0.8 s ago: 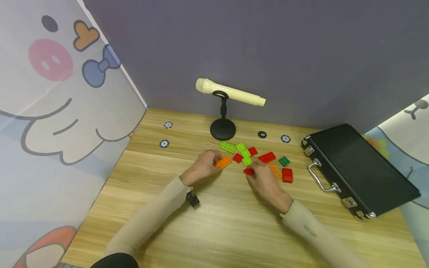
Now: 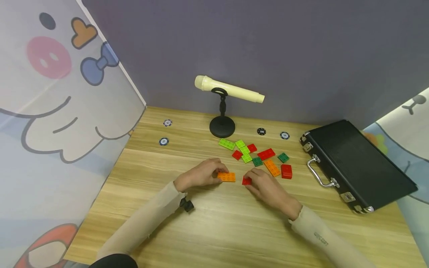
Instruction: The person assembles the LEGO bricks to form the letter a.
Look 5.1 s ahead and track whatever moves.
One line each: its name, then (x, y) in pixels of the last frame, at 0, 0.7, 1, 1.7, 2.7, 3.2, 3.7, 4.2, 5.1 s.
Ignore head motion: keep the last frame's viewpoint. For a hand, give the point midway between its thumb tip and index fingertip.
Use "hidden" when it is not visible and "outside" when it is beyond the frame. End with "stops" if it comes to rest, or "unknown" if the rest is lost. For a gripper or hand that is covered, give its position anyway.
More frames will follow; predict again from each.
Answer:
square red LEGO brick: (247, 181) (239, 180) stops
square dark green LEGO brick: (257, 162) (257, 162) (257, 162) (257, 162) (257, 162) (257, 166) (245, 170) (229, 180) (224, 181)
right hand: (245, 186) (237, 185) (236, 185) (236, 185) (253, 166) (256, 169) (244, 174) (226, 185) (223, 186)

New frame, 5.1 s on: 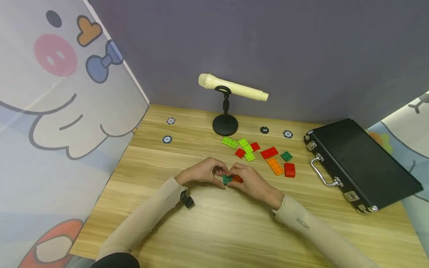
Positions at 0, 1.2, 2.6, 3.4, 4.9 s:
square lime green LEGO brick: (250, 156) (250, 156) (250, 163) (228, 178) (227, 178)
right hand: (226, 184) (227, 183) (248, 166) (227, 183) (225, 181)

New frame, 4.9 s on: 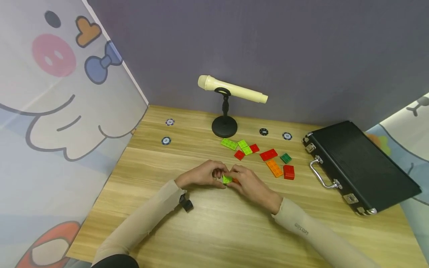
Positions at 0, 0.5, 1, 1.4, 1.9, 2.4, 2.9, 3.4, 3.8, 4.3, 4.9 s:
square red LEGO brick: (239, 155) (239, 155) (239, 155) (239, 154) (241, 159) (246, 172) (246, 180) stops
right hand: (225, 183) (224, 184) (238, 165) (240, 158) (241, 163) (246, 175) (245, 184) (244, 185) (244, 184) (253, 150) (252, 148)

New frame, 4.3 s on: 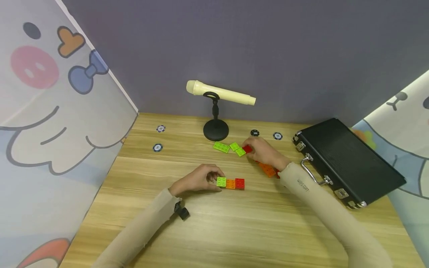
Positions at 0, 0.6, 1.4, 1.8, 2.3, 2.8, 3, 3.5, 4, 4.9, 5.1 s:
square red LEGO brick: (247, 149) (247, 148) (239, 173) (240, 183) stops
right hand: (245, 152) (244, 150) (236, 176) (237, 186) (238, 185) (238, 185) (238, 184) (238, 184) (238, 183) (266, 156) (278, 156)

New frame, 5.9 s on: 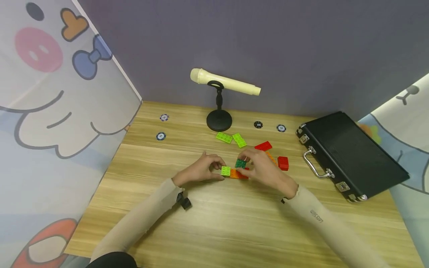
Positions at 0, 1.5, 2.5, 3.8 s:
square dark green LEGO brick: (241, 164) (227, 170) stops
square lime green LEGO brick: (241, 143) (241, 143) (240, 142) (246, 173)
right hand: (238, 167) (223, 174) (244, 144) (243, 178)

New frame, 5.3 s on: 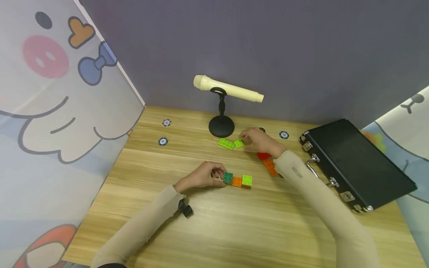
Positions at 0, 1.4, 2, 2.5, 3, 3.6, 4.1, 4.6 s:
square lime green LEGO brick: (239, 143) (232, 175) stops
right hand: (241, 145) (229, 180) (225, 181) (225, 181) (225, 181) (257, 153) (270, 154) (270, 152)

